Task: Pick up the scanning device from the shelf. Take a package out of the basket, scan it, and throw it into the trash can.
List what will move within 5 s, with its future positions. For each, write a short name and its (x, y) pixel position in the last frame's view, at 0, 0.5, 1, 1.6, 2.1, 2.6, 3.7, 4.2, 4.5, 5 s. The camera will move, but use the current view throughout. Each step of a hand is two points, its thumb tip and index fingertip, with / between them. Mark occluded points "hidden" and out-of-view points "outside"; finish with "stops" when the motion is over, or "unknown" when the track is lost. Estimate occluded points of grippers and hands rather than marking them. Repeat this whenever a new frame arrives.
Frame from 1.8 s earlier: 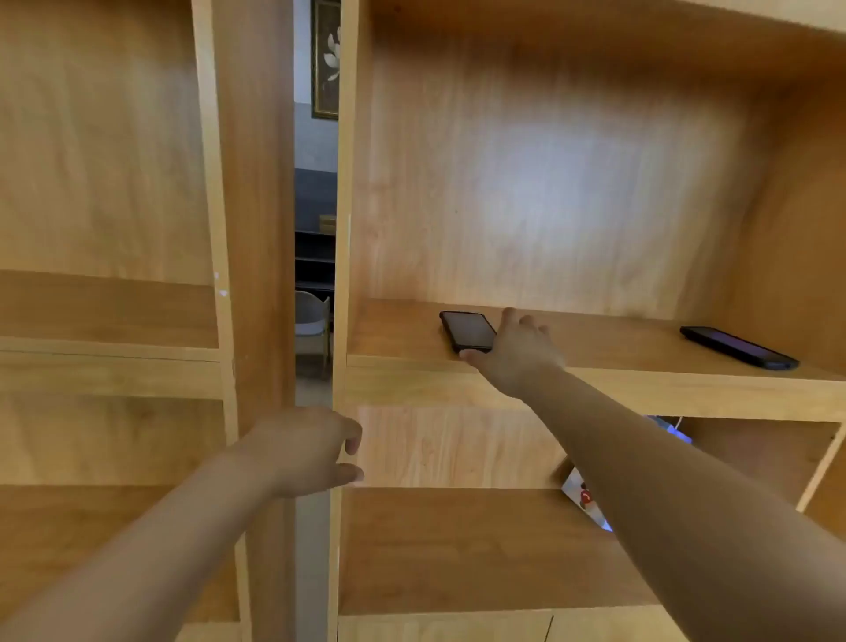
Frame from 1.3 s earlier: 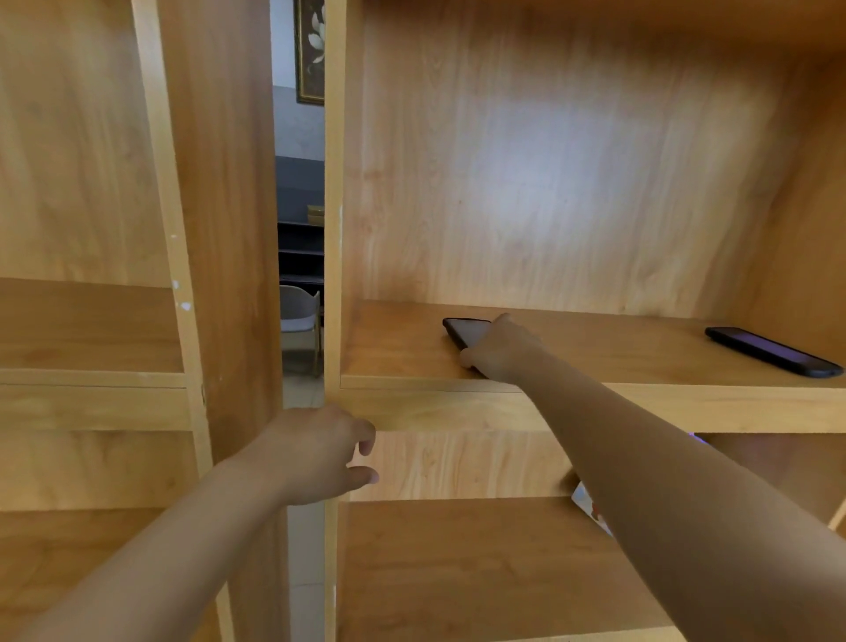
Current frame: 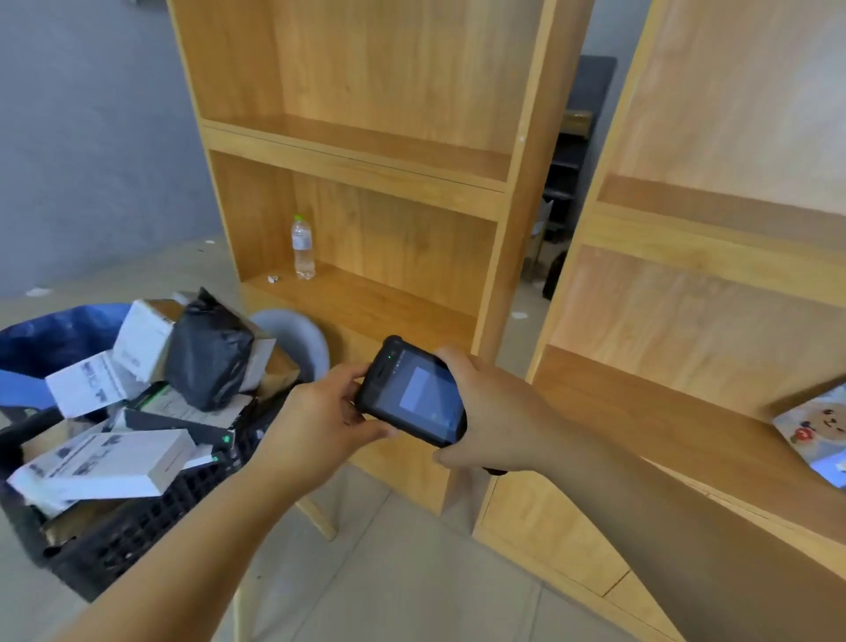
black handheld scanner: (415, 393) (109, 566) (121, 485) (149, 403) (121, 403) (69, 431) (3, 429) (2, 415) (10, 403) outside
white box with shipping label: (95, 384) (95, 384) (95, 384) (95, 384) (103, 384) (74, 388) (33, 421) (35, 403) (21, 391) outside
left hand: (390, 432)/(383, 372) outside outside (30, 434)/(32, 429) (72, 386)/(97, 357) (26, 404)/(55, 377) outside/(21, 409) (2, 396)/(20, 398) outside/(16, 386) outside
right hand: (434, 458)/(427, 357) outside/(148, 546) (113, 536)/(151, 484) (127, 440)/(169, 402) (80, 429)/(147, 408) (18, 461)/(95, 439) outside/(27, 440) outside/(15, 424) outside/(24, 405) outside

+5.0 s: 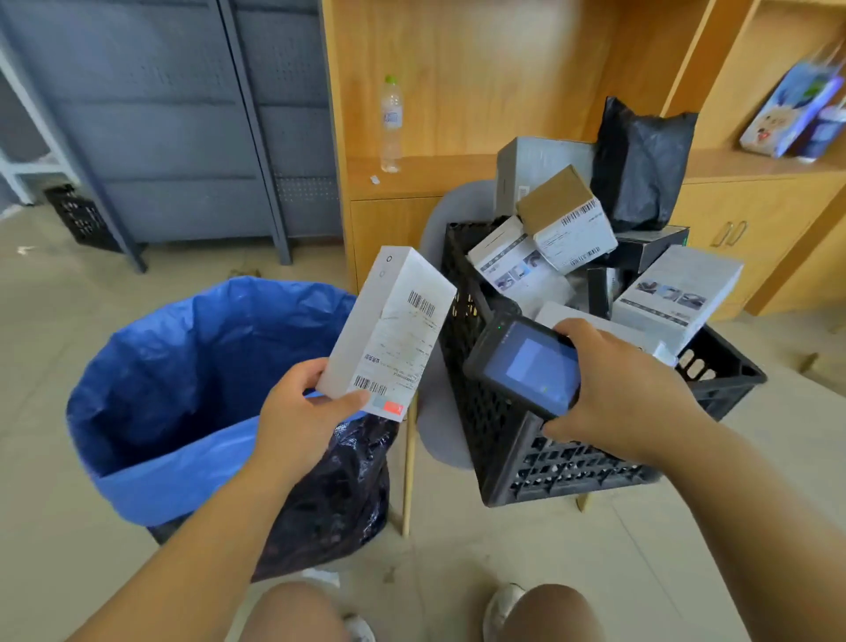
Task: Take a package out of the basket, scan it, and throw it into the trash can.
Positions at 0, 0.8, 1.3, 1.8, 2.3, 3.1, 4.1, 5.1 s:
black handheld scanner: (526, 367) (445, 373) (408, 335) (497, 312) (654, 287) (679, 291) (464, 388) (452, 372)
white box with shipping label: (389, 332) (309, 368) (252, 362) hidden hidden hidden hidden hidden
brown cardboard box with white label: (566, 220) (566, 220) (566, 220) (566, 220) (566, 220) (556, 203) (305, 332) hidden
left hand: (362, 394)/(341, 362) (277, 398)/(270, 399) (242, 356)/(224, 370) (350, 335)/(343, 345) (543, 258)/(521, 219) (548, 220)/(510, 176) (294, 349)/(258, 326) (295, 389)/(278, 381)
right hand: (541, 427)/(556, 340) (458, 434)/(473, 344) (417, 385)/(427, 313) (500, 358)/(516, 289) (657, 339)/(676, 267) (672, 344)/(709, 275) (484, 444)/(486, 360) (462, 428)/(473, 346)

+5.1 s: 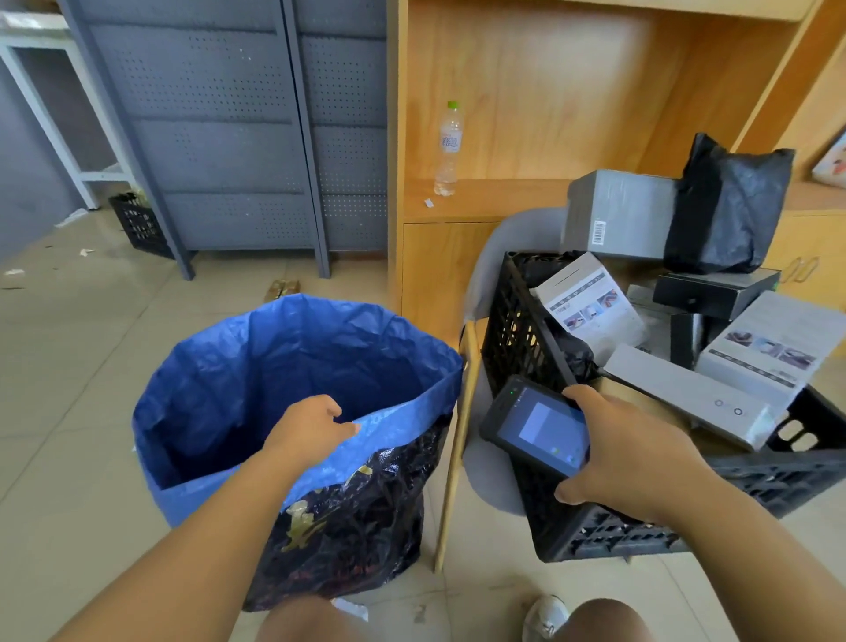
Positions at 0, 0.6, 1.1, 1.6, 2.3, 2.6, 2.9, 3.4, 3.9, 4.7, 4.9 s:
black handheld scanner: (538, 428) (790, 432) outside outside (812, 430) (763, 430) (707, 422) (693, 417) (534, 397) (585, 401) (685, 401)
white box with handwritten label: (687, 394) (687, 394) (712, 399) (718, 358) (635, 372) (615, 357) (564, 325) (540, 324) (371, 399) hidden hidden
left hand: (356, 423)/(337, 412) (625, 399)/(614, 380) (730, 424)/(761, 379) (696, 365)/(695, 318) (603, 364)/(580, 349) (580, 379)/(560, 347) (538, 362)/(518, 328) (513, 355)/(489, 328) (328, 398)/(319, 394) (412, 416)/(396, 427) (523, 390)/(514, 393)
right hand: (552, 494)/(560, 399) (790, 498)/(825, 408) outside outside (791, 495)/outside (756, 497)/(807, 405) (717, 495)/(743, 401) (700, 489)/(732, 389) (545, 467)/(560, 365) (590, 464)/(610, 368) (681, 464)/(712, 374)

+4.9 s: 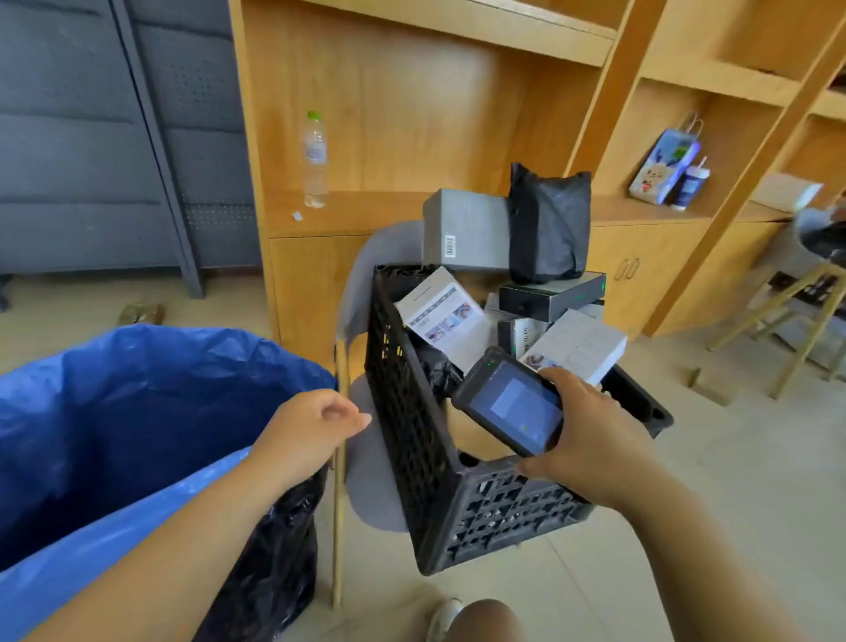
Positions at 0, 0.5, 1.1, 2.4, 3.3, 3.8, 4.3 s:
black handheld scanner: (512, 405) (663, 394) (671, 401) (711, 407) (618, 412) (552, 426) (532, 417)
white box with shipping label: (576, 348) (558, 365) (547, 368) (559, 366) (452, 387) (416, 348) (400, 342)
left hand: (370, 413)/(364, 417) (562, 404)/(550, 371) (565, 420)/(552, 365) (622, 357)/(621, 323) (430, 401)/(418, 373) (402, 381)/(375, 340) (381, 375)/(351, 332)
right hand: (510, 466)/(533, 376) (652, 445)/(689, 385) (664, 443)/(697, 392) (694, 450)/(741, 399) (606, 472)/(652, 394) (559, 493)/(576, 391) (540, 486)/(559, 379)

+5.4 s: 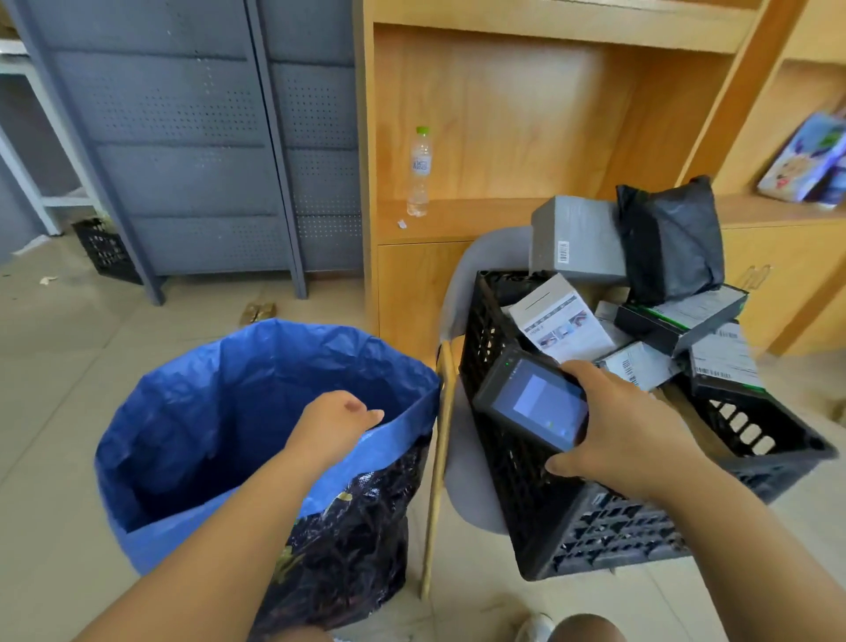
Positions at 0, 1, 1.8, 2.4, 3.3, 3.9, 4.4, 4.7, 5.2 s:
black handheld scanner: (534, 401) (802, 308) outside outside (789, 469) (734, 435) (724, 430) (653, 411) (492, 395)
black plastic mailer package: (671, 241) (682, 239) (683, 300) (644, 398) (598, 419) (563, 328) (542, 328) (483, 347) (301, 393)
left hand: (378, 412)/(358, 420) (679, 220)/(643, 181) (679, 280)/(675, 267) (644, 386)/(627, 366) (582, 428)/(569, 413) (536, 371)/(507, 344) (522, 373)/(498, 326) (460, 379)/(436, 348) (307, 406)/(255, 384)
right hand: (544, 468)/(558, 372) (801, 351)/(832, 288) (832, 401)/outside (837, 510)/outside (769, 535)/(837, 449) (731, 507)/(770, 411) (717, 504)/(763, 405) (648, 483)/(686, 387) (494, 456)/(515, 364)

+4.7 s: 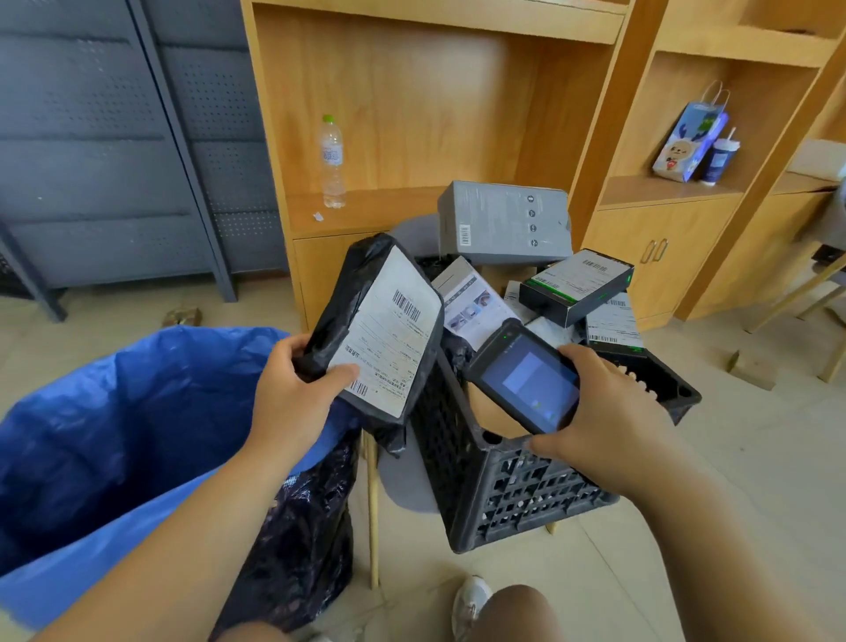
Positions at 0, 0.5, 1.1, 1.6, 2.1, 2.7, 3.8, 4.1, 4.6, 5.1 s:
black handheld scanner: (527, 377) (386, 380) (504, 360) (605, 324) (598, 328) (613, 381) (534, 403) (503, 403) (460, 396) (381, 395)
black plastic mailer package: (378, 334) (194, 401) hidden hidden hidden hidden hidden hidden hidden hidden
white box with shipping label: (471, 303) (471, 303) (471, 303) (475, 303) (484, 297) (482, 378) (406, 325) (384, 306) (328, 334) (198, 429)
left hand: (351, 368)/(325, 339) (200, 414)/(140, 397) (353, 380)/(346, 380) (459, 306)/(436, 271) (477, 313)/(474, 279) (450, 401)/(468, 383) (375, 365)/(369, 355) (358, 357)/(347, 342) (296, 368)/(287, 361) (186, 398)/(168, 399)
right hand: (523, 445)/(555, 353) (387, 440)/(407, 347) (497, 419)/(526, 339) (599, 373)/(629, 303) (594, 375)/(624, 307) (602, 443)/(642, 360) (535, 467)/(558, 369) (514, 469)/(524, 374) (472, 463)/(481, 356) (391, 459)/(397, 358)

